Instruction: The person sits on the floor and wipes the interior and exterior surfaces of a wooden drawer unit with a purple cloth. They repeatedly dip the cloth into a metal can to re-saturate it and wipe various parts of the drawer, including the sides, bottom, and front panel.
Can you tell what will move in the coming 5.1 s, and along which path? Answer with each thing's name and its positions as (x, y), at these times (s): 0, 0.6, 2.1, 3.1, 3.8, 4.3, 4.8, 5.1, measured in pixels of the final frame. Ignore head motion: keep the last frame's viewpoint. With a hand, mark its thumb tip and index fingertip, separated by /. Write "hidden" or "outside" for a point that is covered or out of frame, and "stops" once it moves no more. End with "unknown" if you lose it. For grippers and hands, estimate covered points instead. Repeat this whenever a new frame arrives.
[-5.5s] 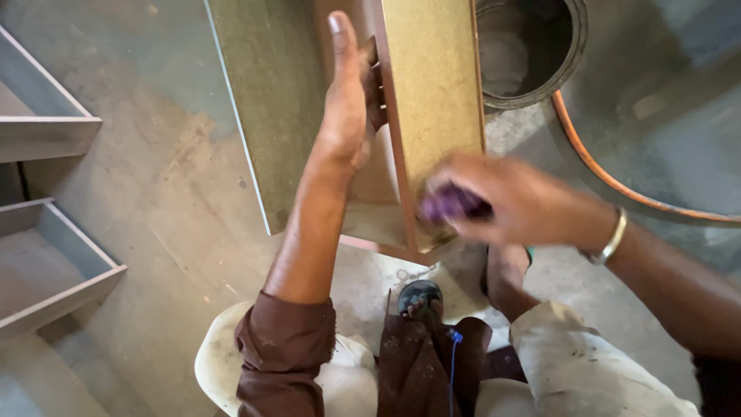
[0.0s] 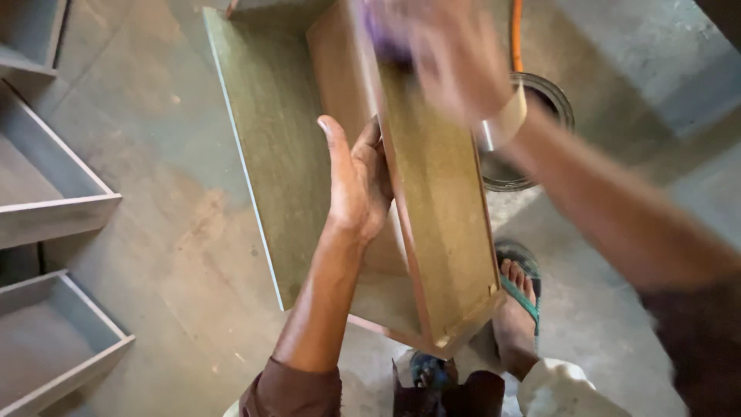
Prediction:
wooden drawer: (359, 162) (362, 165) (364, 161) (353, 123) (316, 119) (323, 125) (279, 161) (232, 163)
purple cloth: (388, 32) (525, 225) (504, 246) (451, 74) (485, 34) (508, 6) (479, 253) (530, 238)
left hand: (318, 121)/(400, 104) (312, 110)/(390, 86) (356, 101)/(392, 92) (383, 103)/(393, 84) (375, 122)/(368, 95) (385, 98)/(382, 78) (212, 122)/(233, 106) (176, 85)/(196, 79)
right hand: (425, 41)/outside (539, 245)/(530, 211) (505, 256)/(496, 232) (475, 94)/(457, 66) unknown

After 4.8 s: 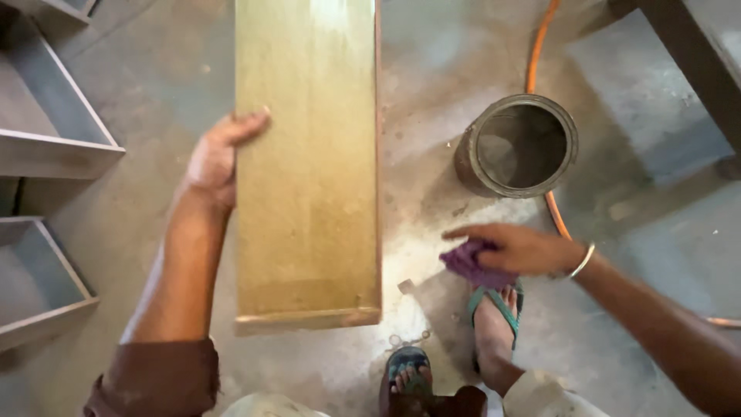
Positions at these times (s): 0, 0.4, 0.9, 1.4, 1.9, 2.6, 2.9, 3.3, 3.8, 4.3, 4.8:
wooden drawer: (308, 156) (267, 153) (322, 157) (303, 150) (277, 179) (268, 200) (281, 179) (269, 163) (265, 160) (267, 152) (273, 154)
purple cloth: (477, 264) (524, 259) hidden hidden hidden (539, 167) (546, 164) (539, 180) (529, 178) (535, 193) (523, 214)
left hand: (259, 113)/(277, 104) (236, 78)/(250, 78) (319, 221)/(308, 197) (262, 235)/(256, 218) (241, 288)/(245, 275) (256, 299)/(274, 276) (284, 281)/(300, 256) (286, 256)/(295, 233) (307, 265)/(302, 224) (356, 195)/(339, 189) (355, 191)/(340, 198)
right hand: (491, 257)/(454, 231) (534, 259)/(510, 236) (533, 139)/(525, 122) (522, 150)/(527, 153) (498, 172)/(499, 168) (550, 159)/(529, 153) (539, 152)/(534, 139) (527, 175)/(520, 169) (527, 190)/(523, 179) (528, 182)/(517, 179) (523, 211)/(522, 200)

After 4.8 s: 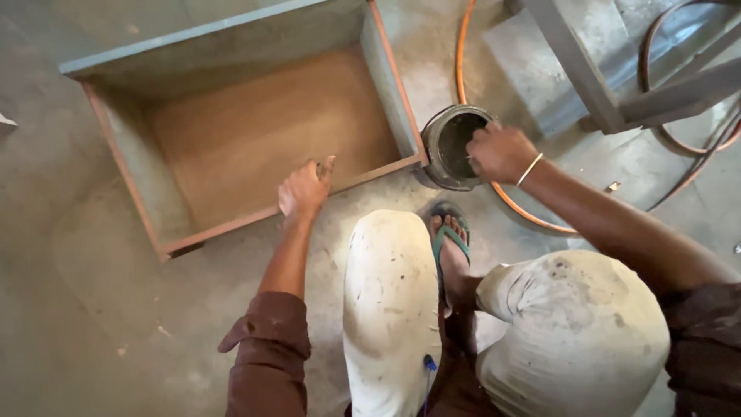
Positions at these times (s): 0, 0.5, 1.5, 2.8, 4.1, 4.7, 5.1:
wooden drawer: (255, 127) (262, 122) (347, 156) (339, 177) (317, 172) (316, 166) (317, 161)
purple cloth: (482, 168) (474, 187) (397, 209) (268, 247) hidden hidden hidden
left hand: (335, 160)/(318, 172) (315, 186)/(303, 189) (244, 242)/(232, 223) (236, 232)/(227, 212) (238, 237)/(215, 209) (223, 185)/(180, 167) (215, 189)/(170, 170)
right hand: (482, 167)/(480, 159) (477, 195)/(468, 182) (403, 206)/(384, 205) (274, 255)/(262, 247) unknown

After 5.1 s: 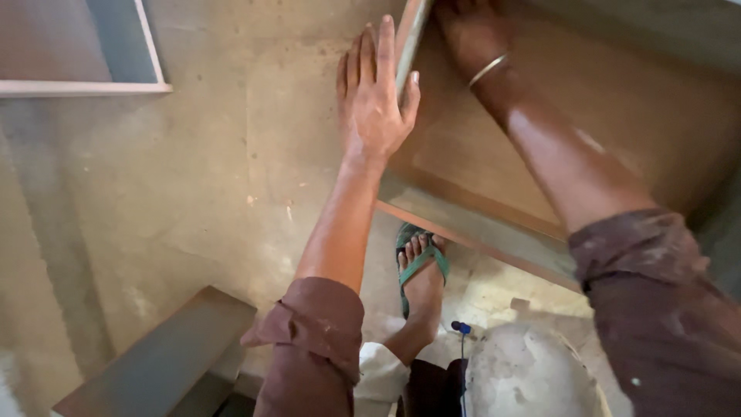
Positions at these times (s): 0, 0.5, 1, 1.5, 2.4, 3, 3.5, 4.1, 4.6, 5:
wooden drawer: (567, 122) (583, 116) (606, 100) (595, 76) (597, 71) (615, 84) (622, 114) (626, 122) (629, 109) (644, 116)
purple cloth: hidden hidden hidden outside outside hidden hidden (723, 265) outside (698, 225)
left hand: (412, 73)/(383, 17) (412, 71)/(392, 8) (435, 74)/(436, 4) (439, 61)/outside (437, 60)/outside (444, 68)/(430, 8) (469, 76)/(457, 7) (423, 85)/(454, 31) (422, 75)/(454, 13) (440, 74)/(476, 12)
right hand: (448, 24)/(440, 4) (453, 19)/(445, 1) (601, 19)/outside outside outside outside (683, 189)/(686, 190) outside/(733, 255) outside (716, 226)/(707, 217)

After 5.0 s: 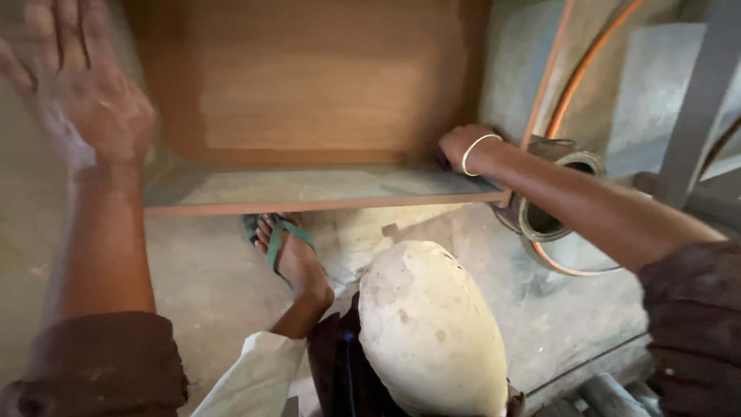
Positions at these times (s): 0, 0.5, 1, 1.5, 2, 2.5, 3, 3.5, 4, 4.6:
wooden drawer: (330, 81) (325, 87) (372, 87) (347, 96) (359, 100) (346, 107) (340, 101) (340, 95) (342, 104) (291, 103)
purple cloth: (446, 160) (381, 160) (231, 155) (427, 196) (289, 190) (253, 210) (439, 202) (195, 187) (337, 171) (472, 197)
left hand: (94, 87)/(80, 14) (83, 91)/(60, 7) (113, 60)/outside (99, 71)/outside (93, 76)/(76, 6) (74, 94)/(56, 22) (80, 101)/(71, 28) (128, 59)/(113, 35) (109, 79)/(87, 43) (70, 121)/(41, 46)
right hand: (454, 155)/(450, 151) (382, 165)/(366, 161) (246, 161)/(233, 154) (444, 218)/(439, 203) (315, 198)/(289, 194) (270, 222)/(241, 206) (472, 213)/(422, 207) (233, 186)/(189, 180) (349, 173)/(333, 166) (488, 213)/(478, 199)

